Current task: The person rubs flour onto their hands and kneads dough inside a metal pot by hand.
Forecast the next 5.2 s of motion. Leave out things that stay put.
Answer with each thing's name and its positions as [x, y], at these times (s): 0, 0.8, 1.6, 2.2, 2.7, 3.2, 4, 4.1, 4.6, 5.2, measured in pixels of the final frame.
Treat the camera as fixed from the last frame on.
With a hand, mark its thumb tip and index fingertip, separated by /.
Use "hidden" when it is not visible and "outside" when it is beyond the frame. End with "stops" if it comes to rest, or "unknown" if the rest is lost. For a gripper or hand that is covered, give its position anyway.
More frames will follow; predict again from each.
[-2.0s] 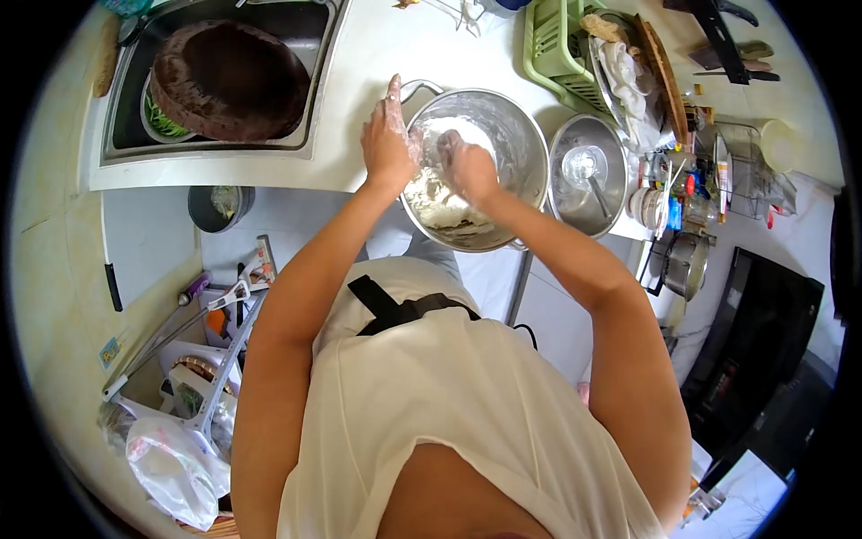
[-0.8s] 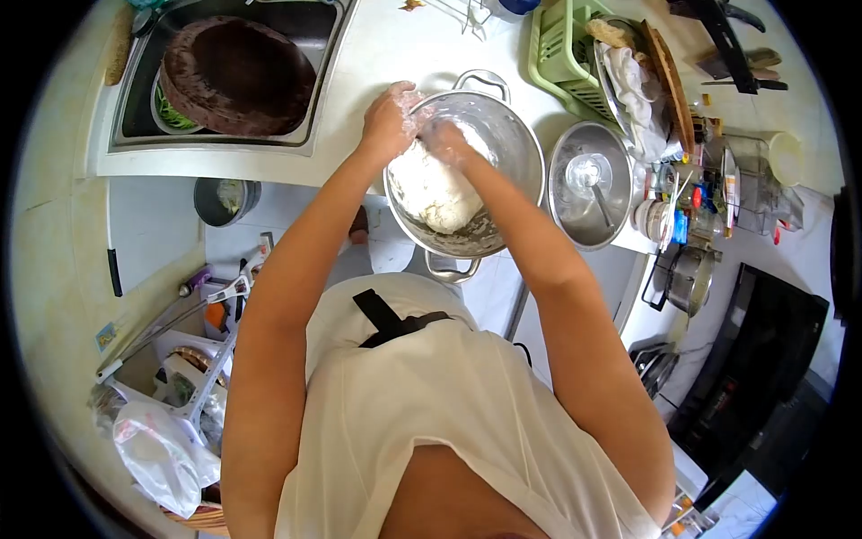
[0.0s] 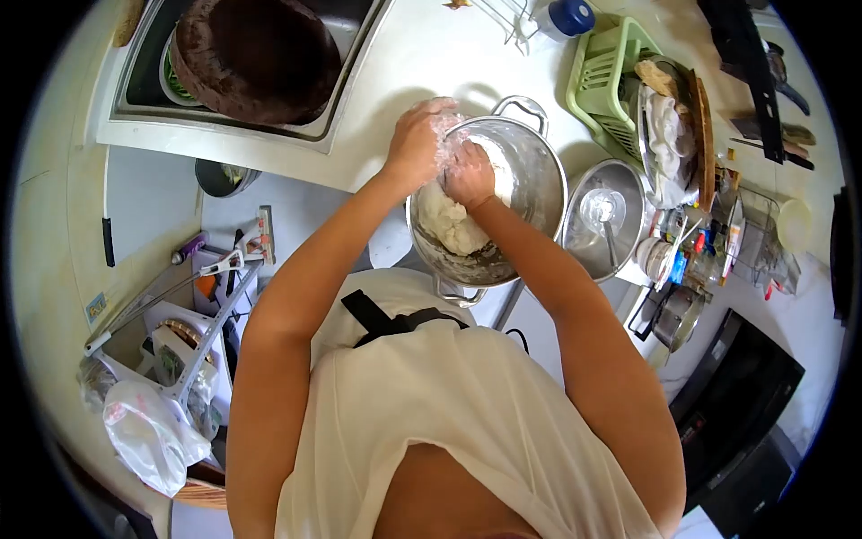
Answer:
lump of white dough: [455, 213] [460, 220] [458, 213] [476, 212] [468, 210] [464, 207] [460, 207] [459, 207] [464, 198] [457, 206]
right hand: [444, 164]/[444, 153] [468, 197]/[470, 189] [426, 179]/[430, 178] [454, 213]/[448, 198] [434, 198]/[433, 177] [456, 150]/[471, 155] [440, 168]/[443, 151] [439, 164]/[443, 146] [490, 154]/[501, 159] [454, 217]/[457, 219]

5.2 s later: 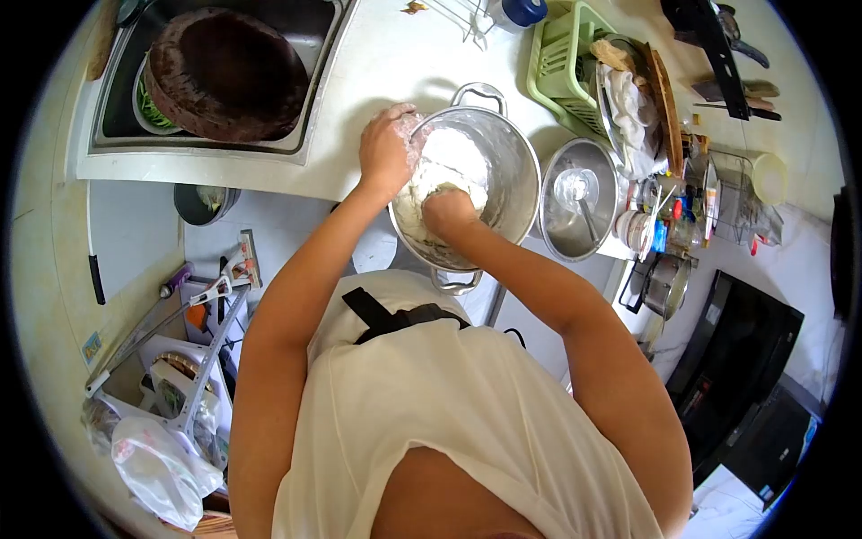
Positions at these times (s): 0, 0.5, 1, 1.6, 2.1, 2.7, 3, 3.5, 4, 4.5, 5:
lump of white dough: [434, 202] [432, 200] [437, 208] [448, 191] [443, 201] [442, 204] [430, 204] [440, 180] [442, 188] [427, 186] [432, 171]
right hand: [432, 213]/[436, 214] [435, 197]/[438, 195] [419, 172]/[431, 173] [430, 214]/[437, 215] [449, 220]/[455, 222] [461, 195]/[464, 201] [432, 219]/[439, 220] [427, 189]/[432, 190] [466, 206]/[475, 199] [423, 199]/[430, 201] [415, 169]/[424, 173]

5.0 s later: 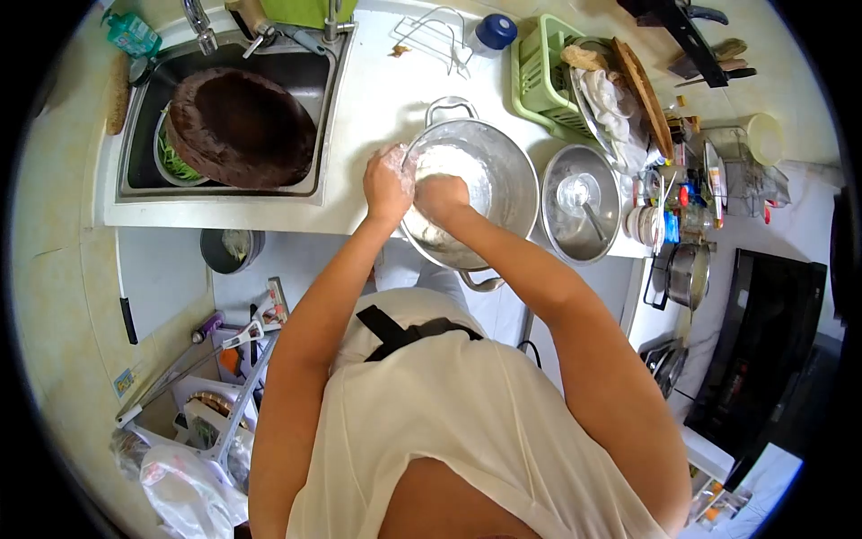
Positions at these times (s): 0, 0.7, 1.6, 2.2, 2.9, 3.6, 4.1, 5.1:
lump of white dough: [436, 197] [437, 217] [438, 211] [440, 198] [443, 214] [442, 207] [445, 206] [440, 180]
right hand: [420, 197]/[430, 200] [419, 165]/[431, 173] [407, 209]/[411, 199] [410, 206]/[413, 208] [465, 209]/[464, 200] [454, 207]/[457, 208] [472, 228]/[484, 217] [434, 170]/[439, 176]

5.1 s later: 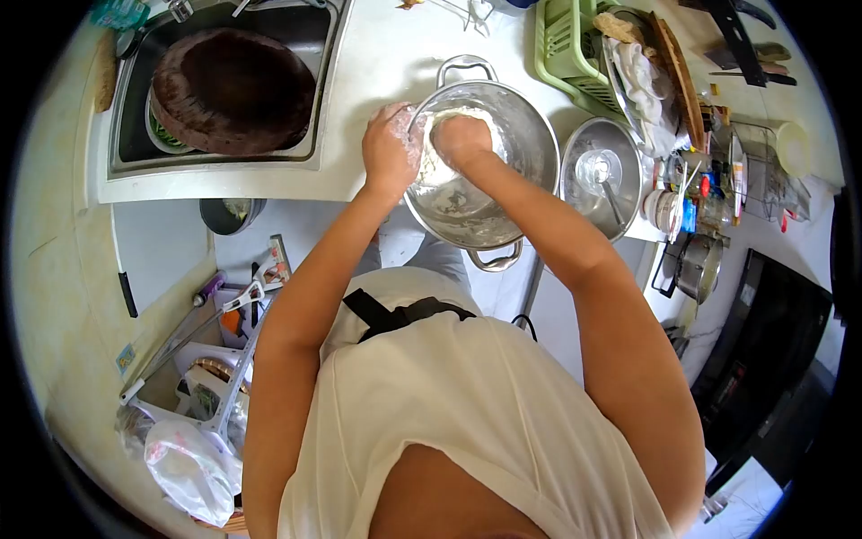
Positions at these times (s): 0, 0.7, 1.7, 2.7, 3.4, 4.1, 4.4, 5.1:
lump of white dough: [450, 146] [453, 165] [452, 156] [451, 194] [444, 181] [447, 197] [445, 178] [453, 193]
right hand: [444, 135]/[449, 140] [476, 168]/[486, 169] [472, 132]/[475, 129] [429, 156]/[443, 138] [411, 137]/[413, 127] [438, 166]/[444, 149] [420, 141]/[423, 126] [440, 145]/[444, 139]

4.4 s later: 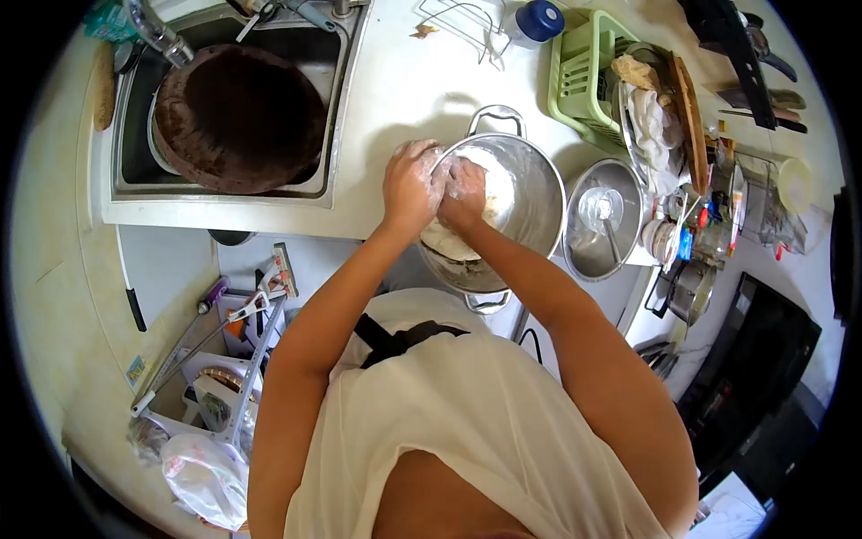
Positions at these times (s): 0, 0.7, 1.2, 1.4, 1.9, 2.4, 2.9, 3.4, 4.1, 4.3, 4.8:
lump of white dough: [457, 224] [461, 235] [456, 224] [456, 218] [458, 216] [459, 237] [454, 228] [458, 218] [453, 224] [453, 214] [462, 201]
left hand: [443, 163]/[442, 152] [442, 162]/[435, 150] [443, 164]/[441, 150] [441, 167]/[440, 153] [428, 199]/[412, 187] [428, 175]/[413, 164] [428, 179]/[411, 166] [429, 177]/[413, 167] [422, 181]/[410, 173] stops
right hand: [434, 185]/[437, 171] [453, 192]/[457, 184] [436, 191]/[438, 178] [431, 173]/[436, 164] [476, 155]/[479, 161] [443, 254]/[457, 252] [434, 200]/[443, 198] [493, 203]/[499, 203] [442, 232]/[446, 228] [445, 213]/[449, 214] [458, 208]/[462, 206]

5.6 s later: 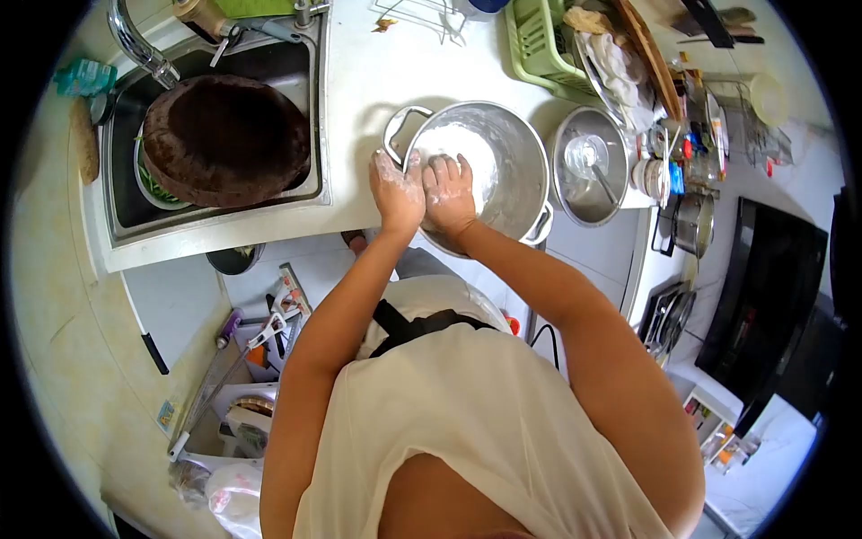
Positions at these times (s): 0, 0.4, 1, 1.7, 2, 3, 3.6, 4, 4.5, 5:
lump of white dough: [448, 202] [448, 177] [457, 207] [449, 187] [466, 204] [507, 192] stops
right hand: [425, 185]/[427, 173] [418, 155]/[421, 145] [428, 194]/[437, 187] [411, 162]/[412, 150] [435, 188]/[442, 183] [428, 221]/[428, 220] [455, 137]/[458, 140] [420, 160]/[414, 156] [409, 179]/[406, 178] [448, 175]/[451, 172]

